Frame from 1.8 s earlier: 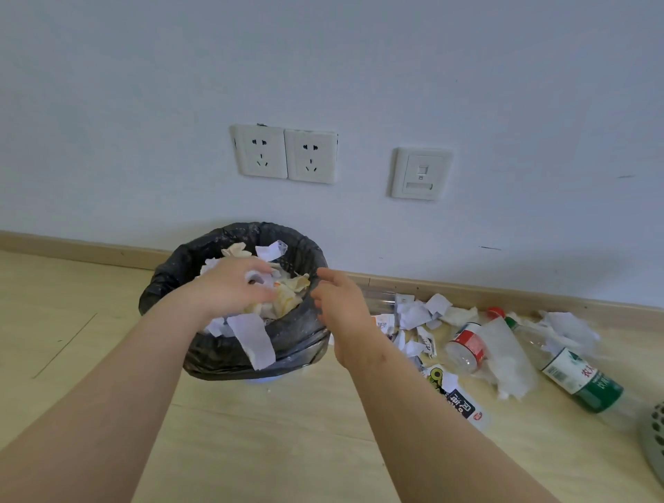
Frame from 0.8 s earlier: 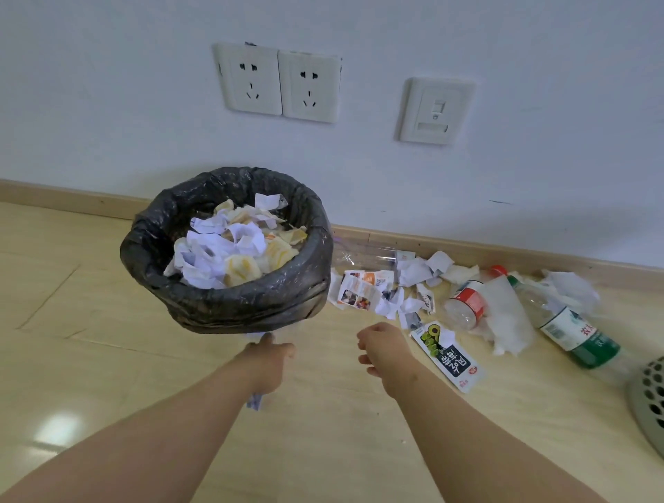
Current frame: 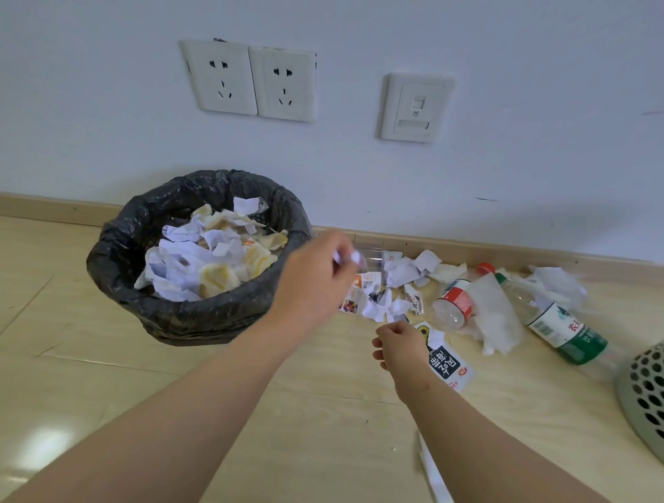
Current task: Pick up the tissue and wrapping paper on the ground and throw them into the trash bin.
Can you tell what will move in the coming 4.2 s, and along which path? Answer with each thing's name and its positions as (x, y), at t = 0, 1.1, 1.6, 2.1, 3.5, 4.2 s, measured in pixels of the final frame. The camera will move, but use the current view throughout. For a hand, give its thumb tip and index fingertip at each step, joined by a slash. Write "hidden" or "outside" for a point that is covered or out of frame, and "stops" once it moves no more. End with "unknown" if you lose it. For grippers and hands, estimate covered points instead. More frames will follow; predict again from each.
folded white tissue: (434, 472) (451, 469) (405, 366) (377, 372) (378, 335) (376, 328)
translucent plastic wrapper: (494, 313) (494, 313) (494, 313) (488, 303) (388, 384) (384, 380)
left hand: (353, 252)/(350, 260) (382, 402)/(378, 390) (406, 368)/(398, 361) (357, 362)/(352, 356) (361, 356)/(364, 350) (360, 352)/(364, 345)
right hand: (385, 334)/(376, 336) (465, 489)/(437, 419) (397, 385)/(401, 370) (473, 328)/(496, 303) (476, 330)/(474, 316) (449, 336)/(445, 325)

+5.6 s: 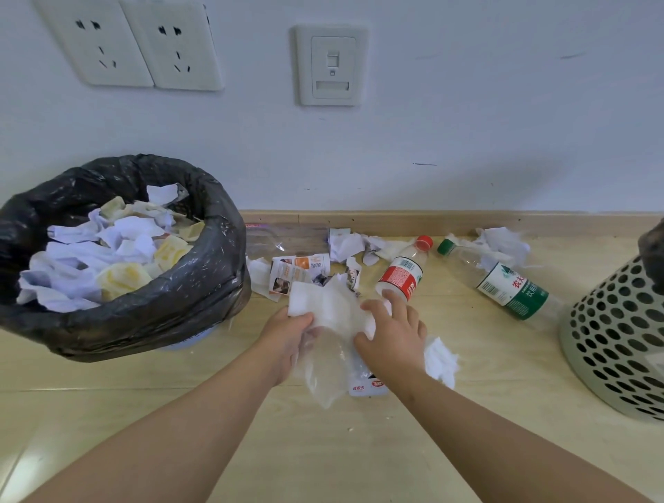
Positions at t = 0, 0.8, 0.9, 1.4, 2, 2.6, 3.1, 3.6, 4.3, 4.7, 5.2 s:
folded white tissue: (314, 302) (299, 308) (295, 309) (304, 325) (294, 324) (282, 193) outside (126, 227) hidden hidden hidden
translucent plastic wrapper: (329, 358) (323, 358) (320, 359) (310, 381) (299, 384) (303, 251) (66, 176) (133, 246) (76, 251) stops
black and green snack packet: (366, 380) (366, 380) (366, 380) (365, 356) (361, 352) (328, 181) (78, 135) (136, 216) (158, 224) (168, 228) (168, 228)
long white tissue: (373, 319) (409, 386) (409, 386) (409, 386) (409, 386) (409, 386) (409, 386) (409, 386) (409, 386) (409, 386) (416, 413)
left hand: (313, 316)/(316, 307) (306, 322)/(307, 311) (300, 322)/(300, 312) (302, 340)/(303, 334) (293, 341)/(294, 336) (278, 211)/(279, 206) outside (123, 261)/(115, 230) (200, 180)/(174, 128) (336, 337)/(349, 317) (347, 377)/(354, 375)
right hand: (362, 329)/(361, 302) (386, 336)/(379, 316) (415, 356)/(409, 317) (378, 354)/(374, 334) (364, 352)/(360, 344) (362, 227)/(342, 212) (155, 179)/(137, 165) (148, 247)/(166, 238) (260, 207)/(258, 197) (415, 313)/(404, 296) (429, 481)/(411, 436)

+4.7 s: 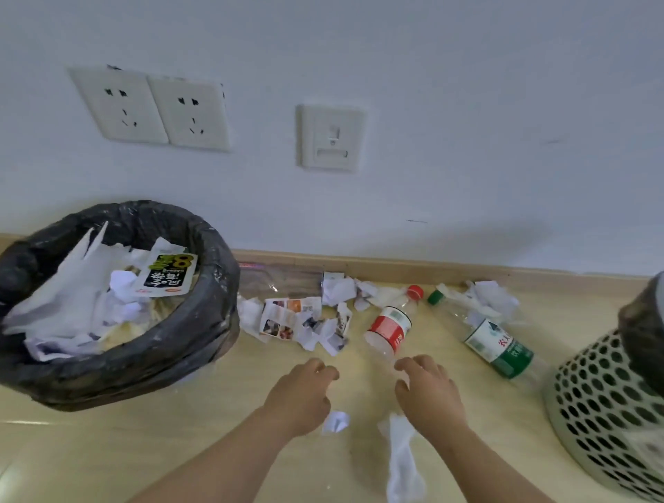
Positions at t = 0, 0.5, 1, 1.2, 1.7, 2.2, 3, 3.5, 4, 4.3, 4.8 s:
orange and white printed wrapper: (287, 317) (287, 317) (287, 317) (287, 317) (287, 317) (339, 390) stops
crumpled white tissue: (397, 427) (397, 427) (389, 437) (372, 416) (353, 402) (361, 410) (415, 428) (392, 428) (368, 427) (367, 468) (356, 453)
long white tissue: (405, 472) (390, 489) hidden hidden hidden hidden hidden hidden hidden hidden hidden
small white paper scrap: (335, 421) (326, 426) (314, 431) (310, 426) (310, 426) (310, 426) (310, 426) (310, 426) (310, 426) (340, 474) hidden
torn white tissue: (250, 315) (250, 315) (250, 315) (250, 315) (249, 355) (248, 396) (282, 413) (304, 397) (296, 397) (299, 405) (304, 420)
curled printed paper scrap: hidden hidden hidden hidden hidden hidden (284, 387) (225, 422) stops
left hand: (321, 390)/(336, 368) (330, 431)/(337, 428) (297, 421)/(312, 425) (300, 403)/(314, 390) (279, 290)/(261, 267) (321, 358)/(304, 344) (274, 406)/(275, 375) (293, 433)/(312, 411) (301, 400)/(286, 403) (320, 447)/(329, 440) (294, 424)/(295, 415)
right hand: (400, 371)/(391, 351) outside/(390, 502) (400, 437)/(387, 430) (386, 421)/(374, 414) (366, 413)/(356, 409) (366, 411)/(354, 405) (424, 423)/(415, 421) (401, 422)/(397, 424) (371, 424)/(377, 416) (377, 462)/(364, 441) (358, 429)/(351, 420)

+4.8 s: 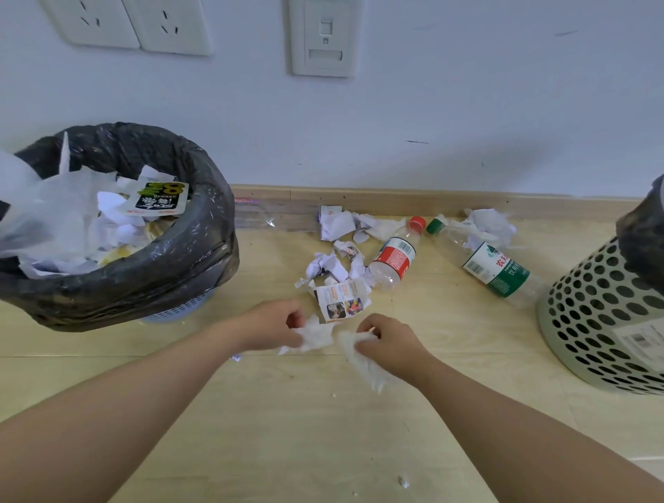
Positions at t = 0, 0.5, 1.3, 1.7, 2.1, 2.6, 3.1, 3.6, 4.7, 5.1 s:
crumpled white tissue: (361, 356) (330, 273) (314, 275) (278, 203) (158, 137) (160, 201) (139, 205) stops
torn white tissue: (309, 336) (288, 274) (263, 263) (256, 202) (127, 131) (160, 209) hidden hidden hidden hidden
curled printed paper scrap: (237, 358) (237, 358) (237, 358) (237, 358) (237, 358) (237, 358) (237, 358) hidden (293, 333) hidden
left hand: (300, 340)/(300, 330) (283, 272)/(287, 262) (259, 263)/(263, 254) (256, 204)/(256, 181) (137, 127)/(132, 113) (148, 217)/(161, 214) (226, 193)/(245, 163) (224, 353)/(237, 340) (291, 321)/(299, 323) (319, 280)/(338, 253)
right hand: (361, 340)/(354, 333) (339, 269)/(340, 248) (326, 258)/(329, 262) (293, 202)/(302, 187) (156, 161)/(146, 141) (251, 230)/(238, 221) (319, 262)/(309, 254) (348, 286)/(341, 274) (335, 327)/(313, 299) (374, 332)/(378, 323)

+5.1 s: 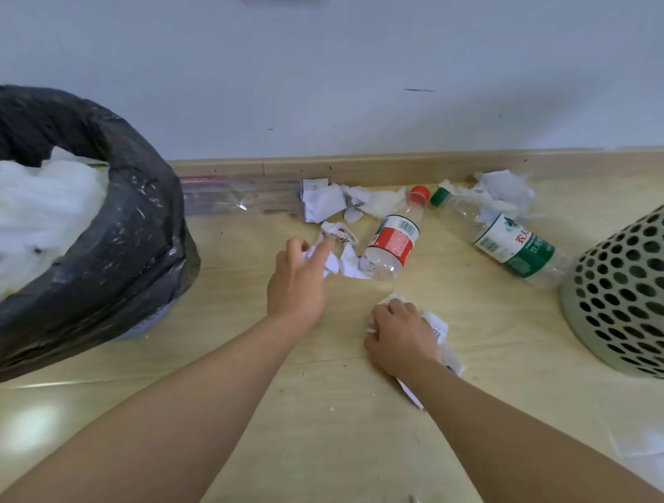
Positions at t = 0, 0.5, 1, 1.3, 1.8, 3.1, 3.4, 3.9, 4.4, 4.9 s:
red-capped plastic bottle: (395, 239) (395, 239) (395, 239) (395, 239) (395, 239) (395, 239) (411, 214) (442, 242) stops
crumpled white paper scraps: (325, 260) (316, 305) (277, 299) (199, 213) outside hidden hidden hidden hidden hidden
creased white paper piece: (323, 201) (323, 201) (323, 201) (323, 201) (323, 201) (323, 201) (323, 201) (334, 207) (312, 245) (303, 266)
small silver sachet: hidden hidden hidden hidden hidden hidden hidden (319, 186) (310, 212) (307, 215)
left hand: (307, 275)/(327, 239) (304, 299)/(302, 299) (266, 297)/(258, 309) (189, 215)/(178, 230) outside (326, 224)/(326, 211) (322, 225)/(328, 210) (325, 218)/(344, 201) (308, 254)/(310, 230) (295, 271)/(288, 269)
right hand: (375, 329)/(379, 317) (349, 305)/(343, 291) (321, 309)/(319, 304) (228, 218)/(240, 215) outside (373, 201)/(364, 198) (364, 220)/(358, 217) (383, 230)/(376, 214) (348, 242)/(344, 228) (368, 255)/(370, 253)

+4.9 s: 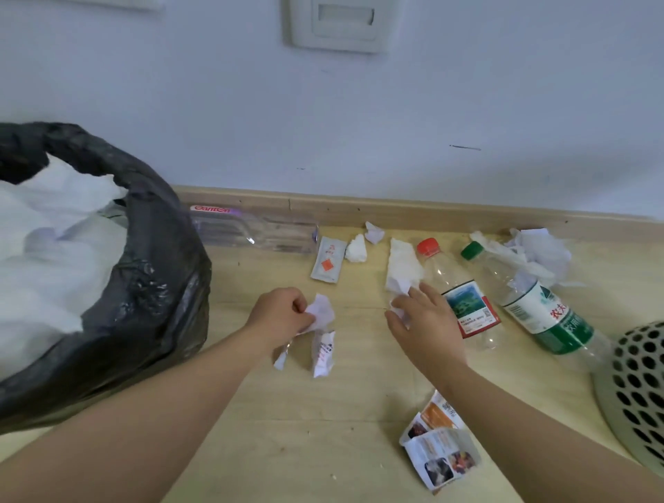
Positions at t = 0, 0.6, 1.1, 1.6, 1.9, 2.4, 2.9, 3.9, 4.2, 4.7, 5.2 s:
creased white paper piece: (319, 312) (293, 304) (326, 275) (349, 262) (363, 253) (386, 239) hidden hidden hidden hidden hidden
twisted white tissue: (508, 255) (508, 255) (508, 255) (508, 255) (508, 255) (508, 255) (508, 255) (424, 296) (430, 312) (428, 317) (422, 315)
crumpled white paper: (541, 251) (541, 251) (541, 251) (541, 251) (541, 251) (541, 251) (548, 246) (539, 247) (545, 247) (536, 248) (497, 276)
left hand: (310, 316)/(303, 315) (266, 287)/(280, 287) (318, 278)/(329, 269) (371, 247)/(379, 234) (372, 253)/(372, 251) (391, 243)/(388, 244) (484, 272)/(520, 252) (431, 248)/(440, 228) (426, 269)/(431, 267) (421, 276)/(421, 280) (422, 269)/(426, 273)
right hand: (388, 309)/(391, 306) (415, 312)/(412, 303) (403, 316)/(409, 321) (415, 315)/(419, 308) (407, 320)/(413, 310) (454, 284)/(445, 281) (550, 273)/(541, 248) (535, 285)/(538, 246) (478, 284)/(475, 287) (514, 268)/(522, 250) (485, 306)/(488, 277)

